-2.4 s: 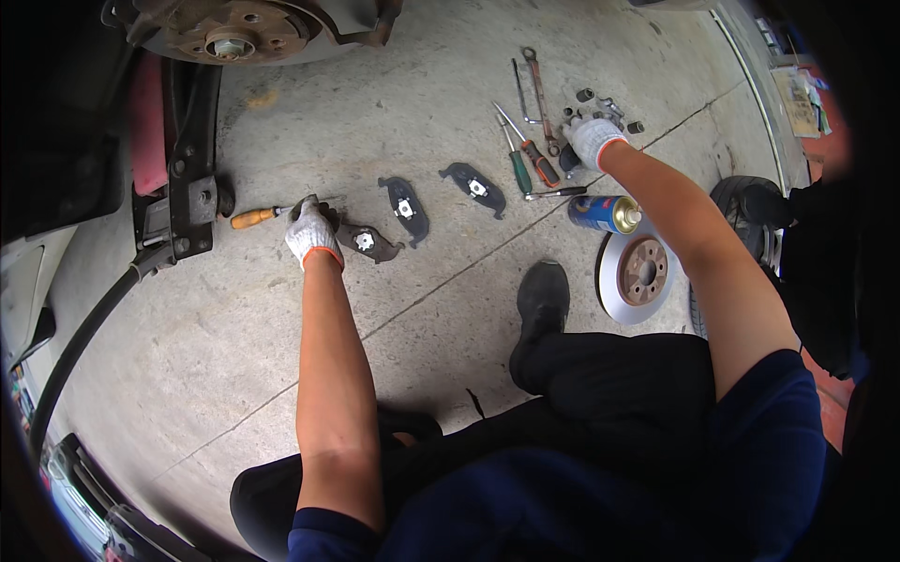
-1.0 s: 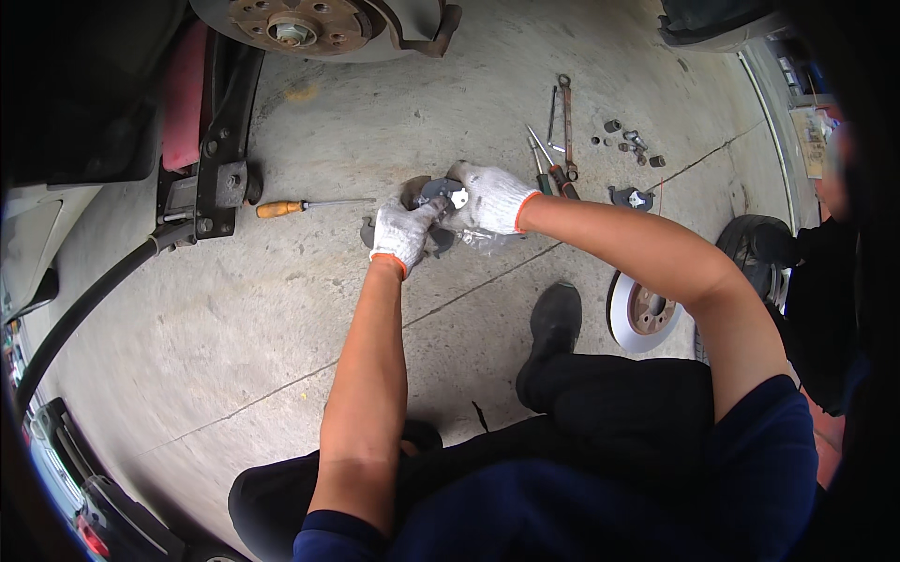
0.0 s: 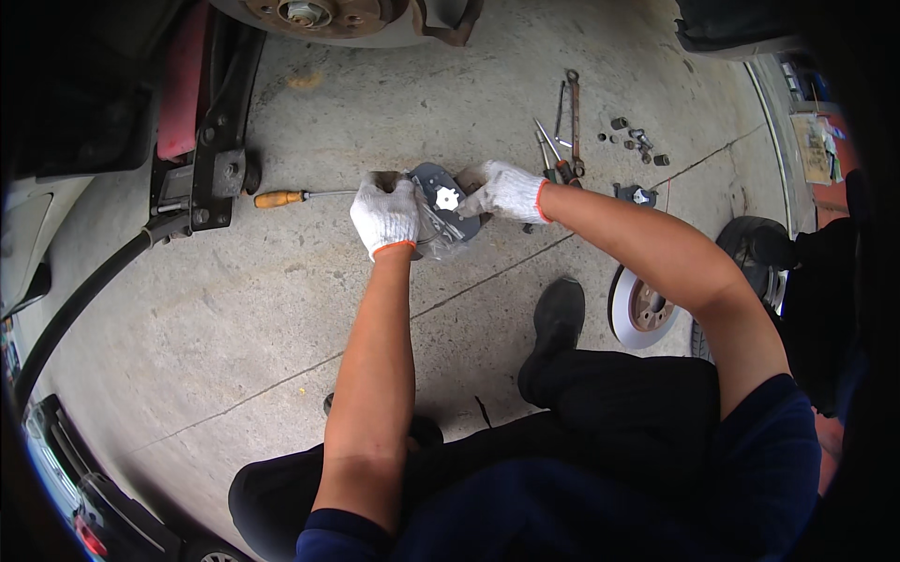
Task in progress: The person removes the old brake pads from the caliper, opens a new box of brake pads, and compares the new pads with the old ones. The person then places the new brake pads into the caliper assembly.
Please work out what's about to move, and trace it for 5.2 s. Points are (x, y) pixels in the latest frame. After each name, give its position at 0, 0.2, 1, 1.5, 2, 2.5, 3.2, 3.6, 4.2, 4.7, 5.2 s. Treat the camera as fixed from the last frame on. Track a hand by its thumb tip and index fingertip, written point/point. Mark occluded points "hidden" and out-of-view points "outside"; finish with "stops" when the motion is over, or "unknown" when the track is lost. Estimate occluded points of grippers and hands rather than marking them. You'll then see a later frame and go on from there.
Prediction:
new dark brake pad with silver clip: (444, 200) (449, 202) (499, 153) (505, 163) (518, 119) (481, 150) (349, 223) (404, 195) (446, 161) (464, 150) (467, 137)
new dark brake pad with silver clip: (441, 209) (441, 209) (441, 209) (441, 209) (441, 209) (441, 209) (439, 207) (473, 159) (531, 165) stops
clear plastic wrapper: (440, 236) (440, 238) (487, 312) (494, 310) stops
left hand: (400, 177)/(393, 179) (405, 180)/(398, 183) (492, 277)/(480, 268) (406, 218)/(408, 230) (374, 223)/(358, 235) (368, 212)/(355, 219) (326, 199)/(353, 201) (370, 169)/(409, 177) (409, 117)/(446, 140) (410, 134)/(423, 155) (399, 149)/(380, 131)
right hand: (459, 217)/(453, 198) (462, 219)/(457, 203) (508, 163)/(502, 159) (519, 168)/(512, 167) (532, 127)/(526, 127) (493, 157)/(490, 159) (430, 215)/(457, 178) (466, 169)/(484, 139) (504, 125)/(510, 113) (464, 96)/(466, 117) (476, 89)/(474, 109)

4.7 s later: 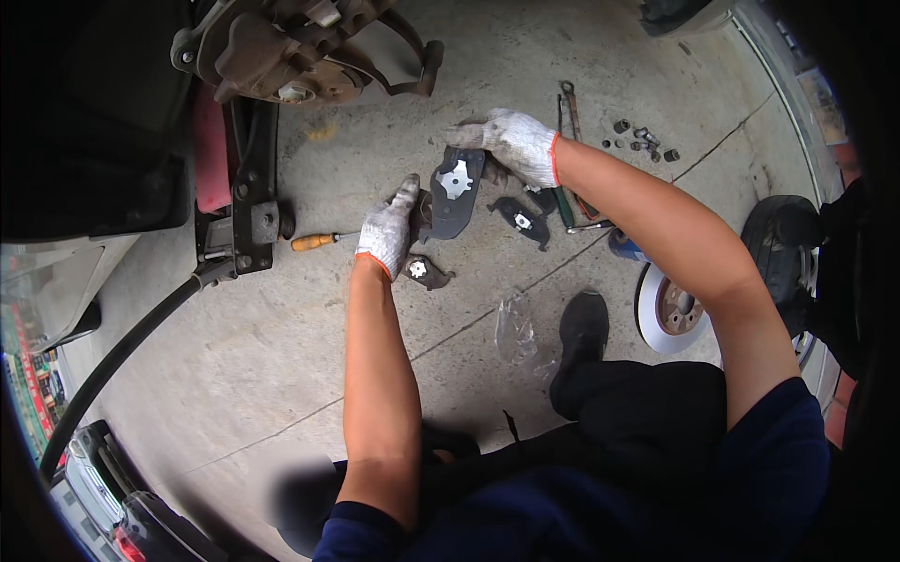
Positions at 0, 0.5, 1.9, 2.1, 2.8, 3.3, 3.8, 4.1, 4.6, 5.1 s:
new dark brake pad with silver clip: (454, 187) (455, 175) (465, 255) (462, 256) (463, 249) stops
red cardboard brake pad box: hidden hidden (664, 444) (664, 444) hidden hidden hidden hidden (730, 243) (487, 245)
left hand: (409, 178)/(427, 194) (405, 191)/(387, 176) (459, 257)/(458, 246) (456, 248)/(452, 244) (447, 228)/(437, 229) (444, 223)/(435, 226) (409, 207)/(403, 211) (403, 195)/(402, 198) (419, 179)/(415, 175) (494, 220)/(449, 166)
right hand: (443, 139)/(453, 155) (457, 128)/(461, 146) (703, 373)/(714, 379) (663, 427)/(679, 420) (666, 445)/(672, 431) (687, 441)/(685, 426) (708, 436)/(699, 422) (745, 416)/(728, 404) (815, 207)/(780, 178) (503, 158)/(509, 157)

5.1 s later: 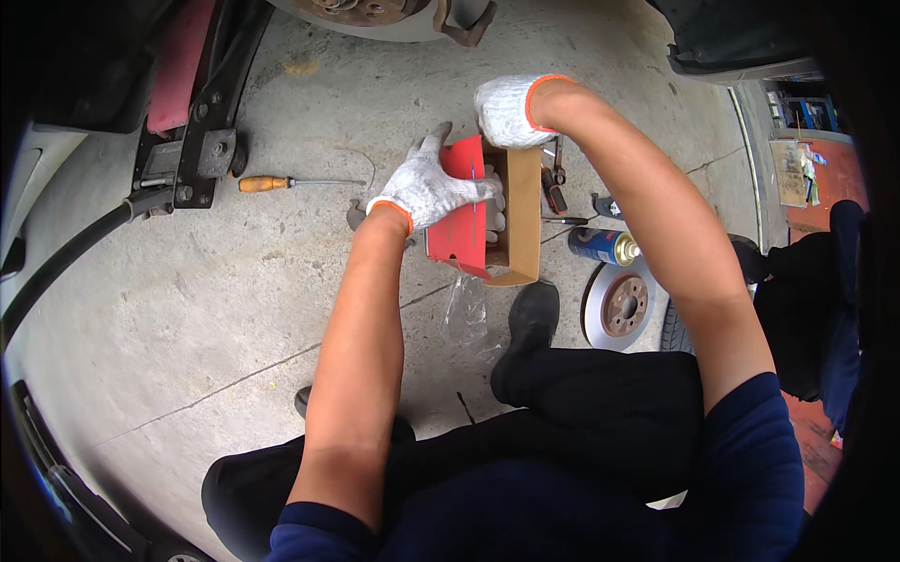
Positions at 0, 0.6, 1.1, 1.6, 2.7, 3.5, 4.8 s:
red cardboard brake pad box: (482, 211) (469, 211) (467, 215) (463, 216) (469, 210) (511, 193) (564, 196)
white glove with yellow cuff: (494, 204) (494, 204) (444, 222) (449, 212) (475, 173) hidden hidden
left hand: (485, 189)/(441, 128) (377, 162)/(383, 141) (392, 149)/(397, 130) (389, 147)/(395, 132) (386, 150)/(389, 129) (509, 166)/(491, 137) (317, 200)/(322, 206)
right hand: (506, 132)/(509, 132) (570, 157)/(562, 151) (469, 245)/(461, 230) (454, 253)/(453, 242) (478, 181)/(498, 180) (542, 128)/(547, 122) (595, 174)/(587, 137)

